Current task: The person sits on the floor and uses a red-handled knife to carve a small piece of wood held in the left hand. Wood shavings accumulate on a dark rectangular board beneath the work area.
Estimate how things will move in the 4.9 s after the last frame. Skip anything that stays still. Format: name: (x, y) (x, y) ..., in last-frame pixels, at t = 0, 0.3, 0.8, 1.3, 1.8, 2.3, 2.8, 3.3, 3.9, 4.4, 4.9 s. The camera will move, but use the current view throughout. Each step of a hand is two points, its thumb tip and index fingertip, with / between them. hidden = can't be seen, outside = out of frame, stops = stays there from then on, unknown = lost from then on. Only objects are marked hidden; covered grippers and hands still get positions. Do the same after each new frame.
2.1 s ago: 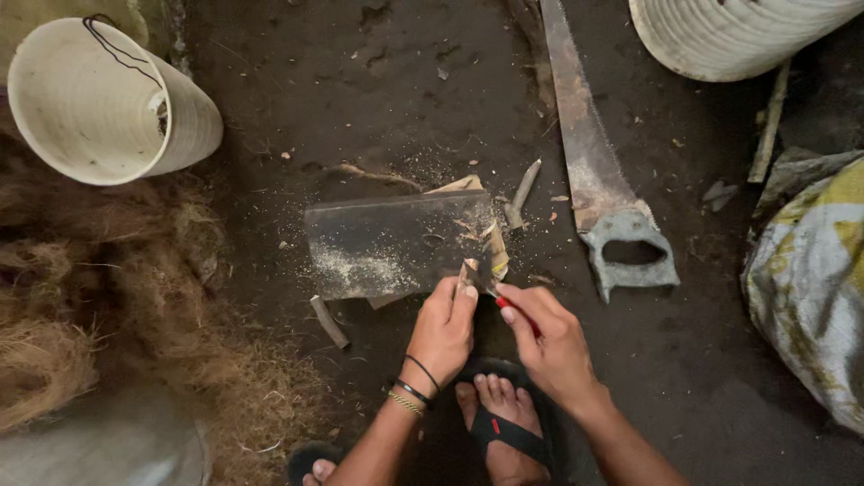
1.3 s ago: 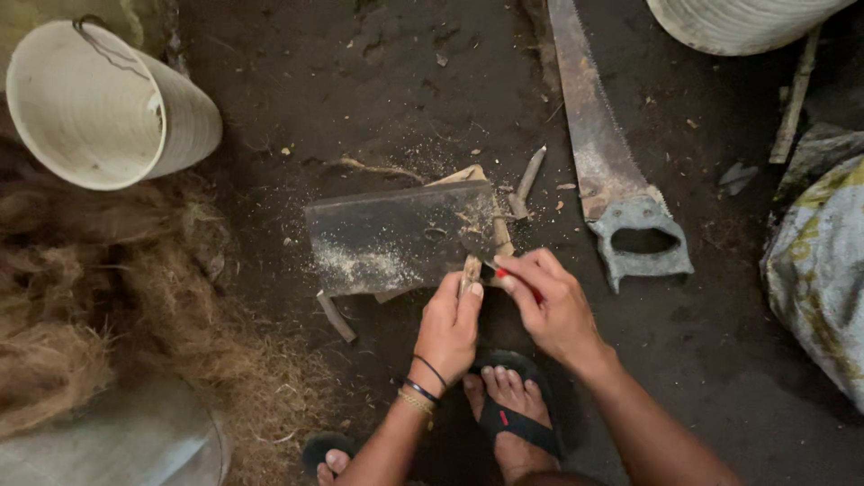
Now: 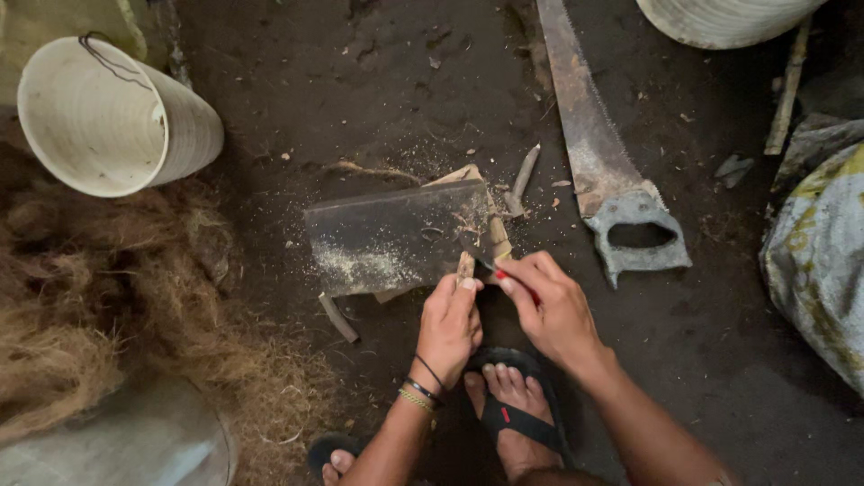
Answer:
red-handled knife: (499, 274) (498, 290) (497, 289) (494, 289) (493, 293) (488, 286) (483, 283) (480, 267) (471, 278) (481, 294) (479, 298)
short partly carved wooden stick: (464, 274) (467, 274) (463, 274) (459, 274) (461, 278) (462, 284) (457, 290) (457, 285) (455, 292) (455, 286) (451, 284)
left hand: (468, 282)/(481, 291) (464, 278)/(481, 294) (462, 279)/(480, 293) (461, 279)/(474, 294) (450, 274)/(472, 296) (449, 276)/(471, 299) (443, 276)/(468, 304) (440, 274)/(467, 302) (437, 273)/(465, 298) (434, 272)/(463, 304) (429, 275)/(460, 306)
right hand: (508, 279)/(501, 260) (506, 299)/(500, 275) (503, 296)/(496, 274) (502, 299)/(496, 277) (501, 304)/(493, 280) (494, 294)/(490, 275) (489, 287)/(484, 268) (487, 276)/(481, 257) (479, 285)/(473, 263) (489, 302)/(481, 280) (488, 310)/(479, 285)

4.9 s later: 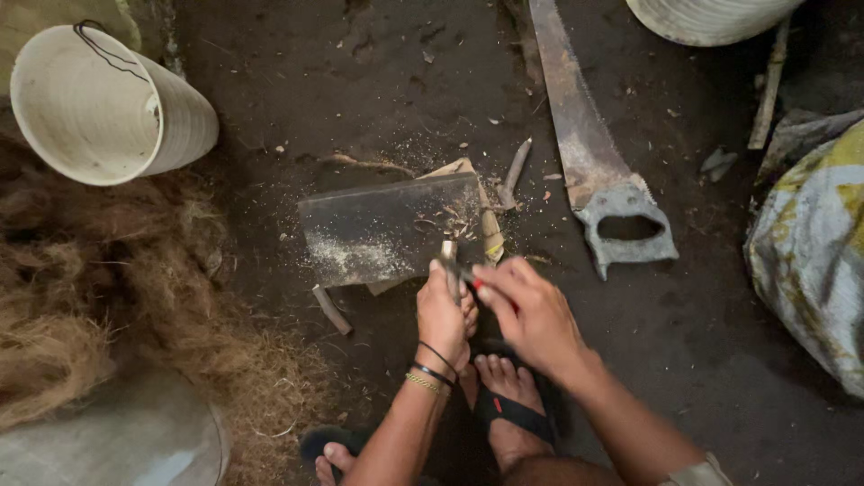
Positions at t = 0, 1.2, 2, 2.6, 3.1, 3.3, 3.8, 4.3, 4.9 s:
red-handled knife: (478, 282) (476, 271) (473, 270) (515, 277) (510, 261) (523, 250) (490, 287) (493, 283) (490, 278)
short partly carved wooden stick: (451, 273) (452, 277) (448, 280) (460, 265) (461, 271) (436, 259) (459, 273) stops
left hand: (429, 263)/(460, 294) (432, 261)/(461, 288) (430, 264)/(457, 289) (438, 261)/(468, 266) (448, 271)/(445, 247) (418, 272)/(407, 257) (468, 294)/(454, 289) (459, 271)/(466, 281) (466, 272)/(460, 283)
right hand: (487, 294)/(479, 270) (482, 279)/(476, 258) (482, 278)/(473, 259) (497, 298)/(506, 273) (479, 300)/(489, 252) (490, 270)/(502, 235) (495, 303)/(483, 264) (495, 290)/(496, 269) (494, 284)/(490, 267)

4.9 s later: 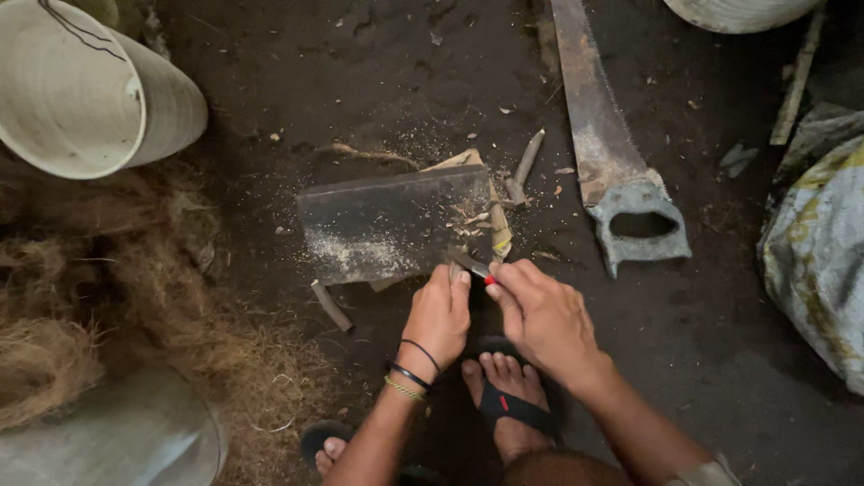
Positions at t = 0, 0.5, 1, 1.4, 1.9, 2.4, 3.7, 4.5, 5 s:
red-handled knife: (490, 281) (496, 276) (498, 280) (489, 281) (495, 290) (490, 268) (493, 281) (491, 282) (486, 260)
right hand: (494, 287)/(490, 269) (502, 281)/(498, 264) (501, 289)/(498, 272) (491, 288)/(491, 272) (499, 301)/(498, 281) (492, 276)/(492, 261) (493, 288)/(495, 273) (493, 289)/(493, 271) (485, 268)/(485, 252)

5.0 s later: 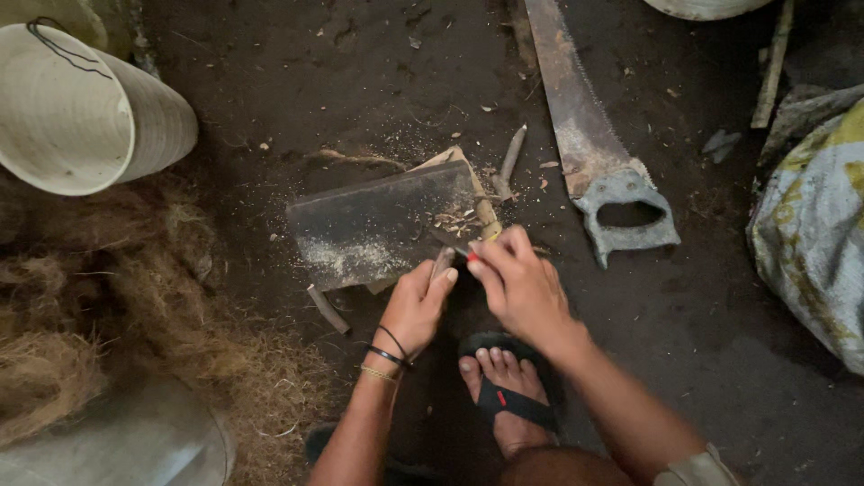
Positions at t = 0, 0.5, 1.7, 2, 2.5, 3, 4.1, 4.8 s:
red-handled knife: (474, 257) (504, 266) (478, 290) (496, 286) stops
short partly carved wooden stick: (440, 270) (439, 268) (454, 289) (455, 282) (450, 269) (453, 264) (459, 257) (458, 259)
left hand: (452, 272)/(439, 288) (431, 267)/(457, 267) (458, 278)/(433, 255) (474, 296)/(454, 244) (465, 304)/(446, 271) (462, 286)/(445, 240) (465, 296)/(452, 253) (466, 294)/(453, 251)
right hand: (473, 264)/(473, 248) (509, 281)/(506, 259) (496, 311)/(483, 279) (502, 307)/(498, 272) (501, 302)/(494, 264) (504, 301)/(495, 268) (507, 295)/(486, 267) (503, 295)/(484, 266)

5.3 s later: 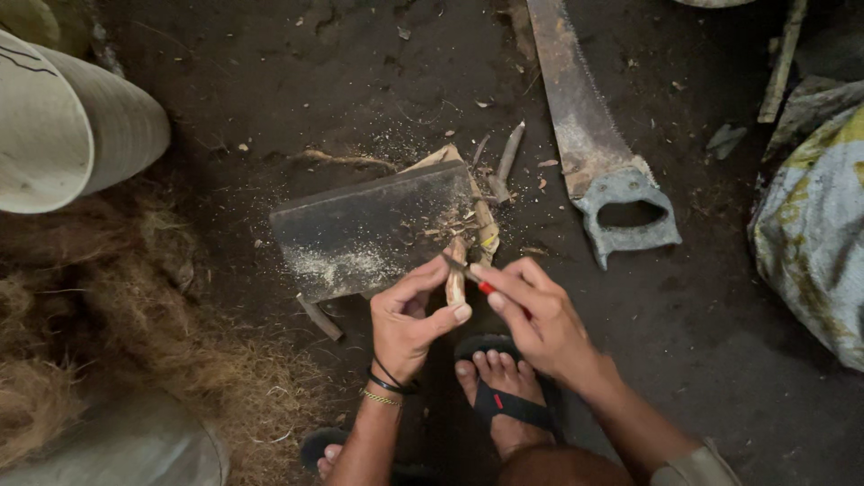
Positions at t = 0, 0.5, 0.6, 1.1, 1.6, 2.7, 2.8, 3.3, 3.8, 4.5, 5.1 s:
red-handled knife: (486, 286) (492, 276) (489, 270) (490, 300) (498, 305) (494, 311) (492, 303) (491, 264) (488, 271) (490, 268) (507, 320)
right hand: (497, 297)/(479, 266) (501, 287)/(484, 258) (499, 277)/(482, 249) (502, 309)/(484, 281) (510, 315)/(488, 286) (503, 322)/(486, 292) (503, 314)/(486, 284) (500, 274)/(484, 246) (495, 278)/(478, 248) (497, 278)/(484, 249) (519, 328)/(496, 299)

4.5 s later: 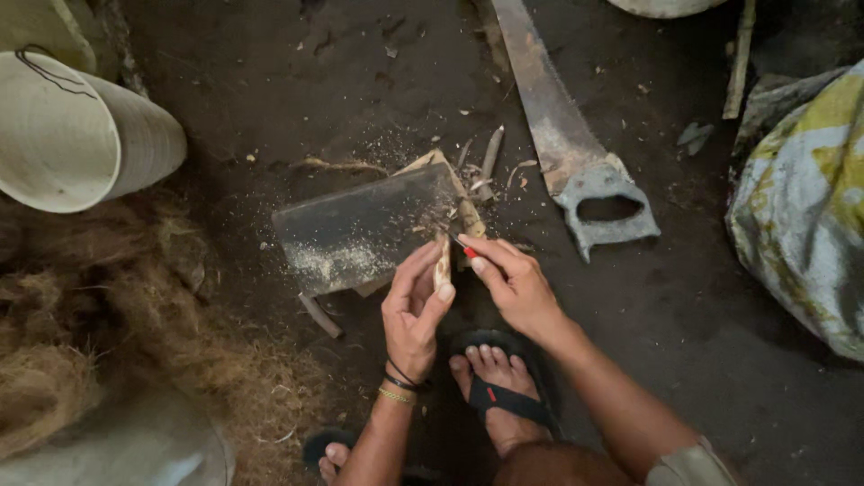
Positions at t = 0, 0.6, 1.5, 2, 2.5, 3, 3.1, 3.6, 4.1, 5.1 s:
red-handled knife: (470, 251) (485, 296) (475, 263) (468, 255) (472, 246) (479, 283) (486, 291) (474, 266) (476, 272) (463, 240)
right hand: (477, 260)/(463, 234) (496, 303)/(474, 277) (481, 272)/(466, 245) (472, 265)/(461, 236) (477, 254)/(464, 230) (490, 292)/(469, 265) (497, 299)/(473, 271) (485, 277)/(462, 250) (488, 280)/(465, 254) (469, 249)/(456, 224)

